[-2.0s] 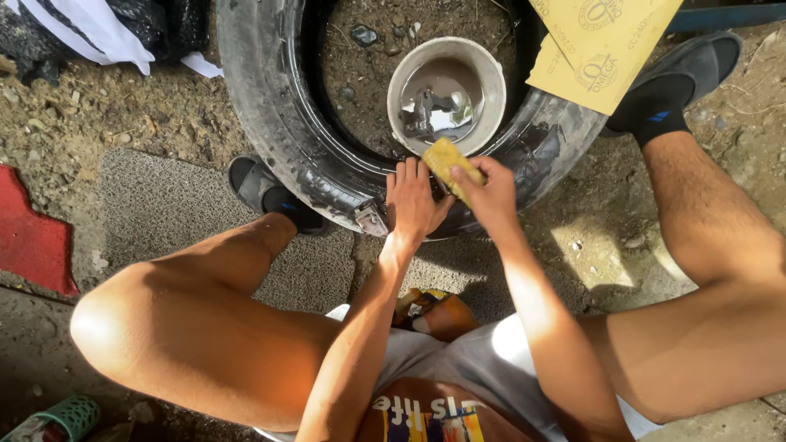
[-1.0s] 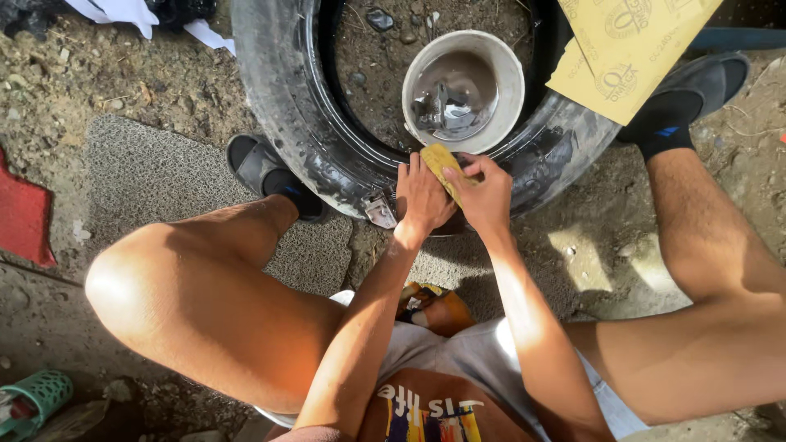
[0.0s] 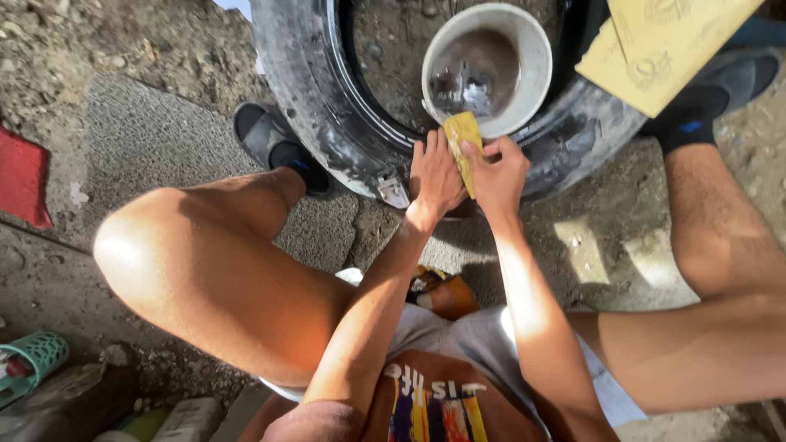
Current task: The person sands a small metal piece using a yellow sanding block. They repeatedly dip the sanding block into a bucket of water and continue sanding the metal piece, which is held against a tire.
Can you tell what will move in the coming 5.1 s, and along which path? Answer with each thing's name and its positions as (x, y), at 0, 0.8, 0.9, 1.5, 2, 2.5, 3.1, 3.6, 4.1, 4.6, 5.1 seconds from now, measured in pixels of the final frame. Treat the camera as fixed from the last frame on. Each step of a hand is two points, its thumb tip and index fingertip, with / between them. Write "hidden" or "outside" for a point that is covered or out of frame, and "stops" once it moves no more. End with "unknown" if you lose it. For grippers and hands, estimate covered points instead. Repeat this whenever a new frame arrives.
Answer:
yellow sanding block: (463, 145) (538, 139) (526, 145) (477, 161) (500, 143) (505, 160) (507, 163) (501, 165) (515, 145) (531, 165) (515, 148)
dark metal bracket: (425, 179) (446, 173) (447, 174) (442, 177) (445, 175) (450, 177) (454, 175) (452, 178) (454, 179) stops
left hand: (474, 165)/(459, 138) (487, 173)/(464, 144) (486, 175)/(464, 144) (487, 168)/(466, 139) (485, 175)/(466, 138) (493, 175)/(469, 142) (495, 172)/(473, 146) (498, 167)/(476, 141) (493, 181)/(476, 145) (499, 178)/(476, 149) (500, 174)/(476, 146)
right hand: (468, 149)/(485, 162) (535, 132)/(540, 147) (525, 143)/(530, 145) (479, 155)/(489, 147) (491, 143)/(497, 146) (502, 146)/(507, 160) (505, 151)/(511, 166) (503, 152)/(507, 166) (513, 140)/(520, 152) (530, 158)/(525, 160) (505, 152)/(511, 165)

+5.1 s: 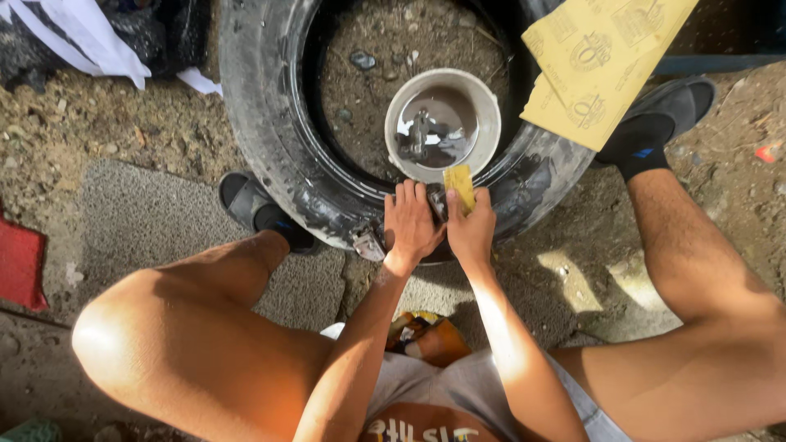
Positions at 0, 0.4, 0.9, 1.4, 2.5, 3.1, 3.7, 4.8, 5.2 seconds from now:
yellow sanding block: (459, 190) (454, 205) (454, 199) (454, 202) (501, 198) (455, 197) (447, 206) (482, 241) (467, 238)
dark metal bracket: (405, 221) (404, 223) (402, 225) (401, 226) (409, 230) (403, 226) (400, 226) (414, 245) (415, 249)
left hand: (449, 217)/(421, 193) (445, 209)/(421, 191) (436, 212)/(419, 195) (442, 214)/(419, 193) (450, 225)/(422, 197) (436, 215)/(420, 191) (422, 204)/(416, 197) (451, 290)/(442, 258) (461, 278)/(442, 256)
right hand: (449, 196)/(458, 207) (448, 204)/(453, 217) (448, 204)/(454, 215) (447, 205)/(453, 213) (495, 188)/(493, 193) (449, 197)/(455, 202) (443, 198)/(451, 195) (479, 240)/(487, 242) (464, 245)/(476, 247)

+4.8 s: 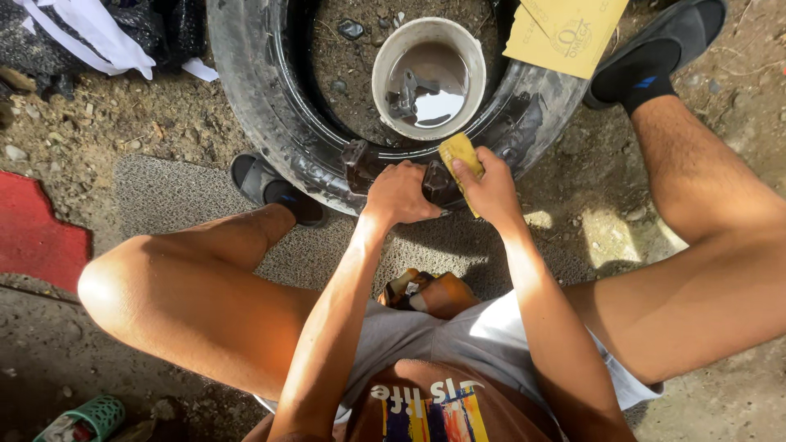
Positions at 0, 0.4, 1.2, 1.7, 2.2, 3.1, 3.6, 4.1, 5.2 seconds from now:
yellow sanding block: (461, 162) (446, 162) (445, 163) (432, 153) (448, 169) (451, 170) (490, 147) (454, 178) (462, 155)
dark metal bracket: (395, 176) (397, 179) (395, 171) (394, 173) (392, 175) (397, 178) (401, 177) (392, 178) (424, 164)
left hand: (435, 214)/(426, 187) (444, 202)/(426, 185) (440, 192)/(421, 184) (441, 198)/(421, 184) (440, 200)/(420, 189) (442, 200)/(426, 188) (446, 201)/(430, 190) (440, 192)/(422, 168) (432, 147)/(427, 137)
right hand: (456, 160)/(466, 164) (444, 169)/(456, 171) (436, 161)/(449, 163) (429, 162)/(446, 166) (433, 169)/(448, 172) (435, 171)/(447, 167) (475, 141)/(478, 143) (442, 179)/(452, 180) (454, 158)/(463, 155)

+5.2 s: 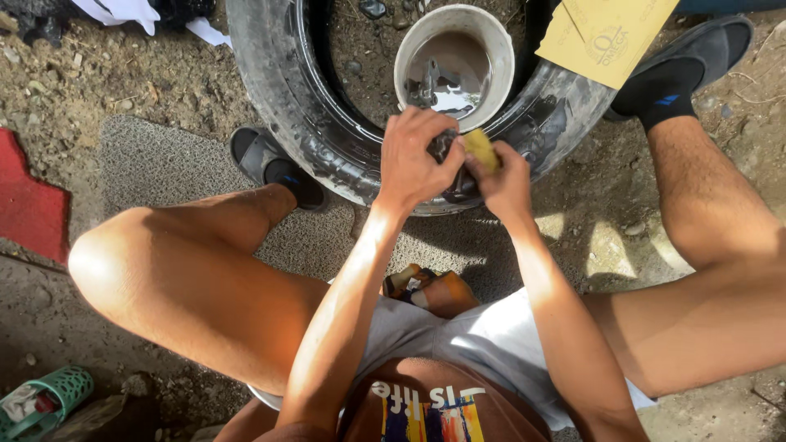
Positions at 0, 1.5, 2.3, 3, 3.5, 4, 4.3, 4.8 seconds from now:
yellow sanding block: (480, 151) hidden (488, 161) (470, 177) (476, 210) (472, 220) (475, 219) (473, 200)
dark metal bracket: (447, 157) (477, 136) (454, 133) (452, 134) (471, 145) (472, 148) (478, 151) (460, 142)
left hand: (459, 139)/(453, 128) (487, 125)/(480, 117) (464, 121)/(456, 112) (471, 125)/(463, 117) (484, 137)/(475, 128) (484, 135)/(476, 126) (491, 141)/(483, 131) (474, 134)/(467, 130)
right hand: (471, 154)/(480, 151) (468, 182)/(471, 176) (475, 162)/(482, 153) (469, 166)/(468, 165) (468, 166)/(475, 159) (465, 174)/(476, 153) (459, 174)/(476, 151) (466, 193)/(468, 185)

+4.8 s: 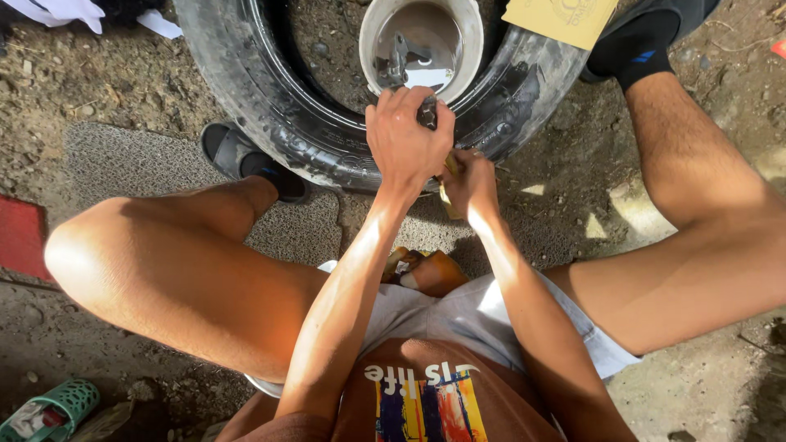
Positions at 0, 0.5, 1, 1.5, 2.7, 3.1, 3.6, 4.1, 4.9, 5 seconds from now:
yellow sanding block: (451, 174) (442, 197) (457, 158) (445, 173) (437, 191) (438, 195) (440, 192) (455, 111) (437, 194) (439, 196)
right hand: (443, 168)/(445, 160) (453, 155)/(451, 157) (449, 164)/(453, 159) (433, 163)/(437, 162) (427, 138)/(433, 124) (430, 132)/(429, 118) (426, 133)/(431, 132) (447, 109)/(448, 110) (424, 147)/(430, 140) (417, 153)/(426, 140)

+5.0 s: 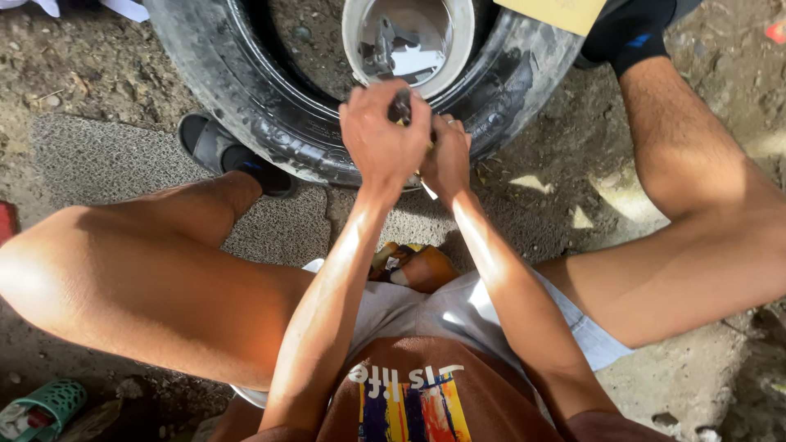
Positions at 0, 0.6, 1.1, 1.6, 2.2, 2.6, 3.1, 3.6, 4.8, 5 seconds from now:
yellow sanding block: (429, 188) (428, 190) (427, 184) (428, 176) (430, 165) hidden hidden hidden (428, 196) (431, 204)
right hand: (404, 142)/(414, 128) (405, 130)/(407, 135) (408, 134)/(412, 128) (397, 132)/(407, 127) (420, 166)/(427, 164) (421, 170)/(422, 161) (423, 171)/(425, 163) (425, 168)/(424, 158) (422, 158)/(429, 160) (416, 168)/(428, 173)

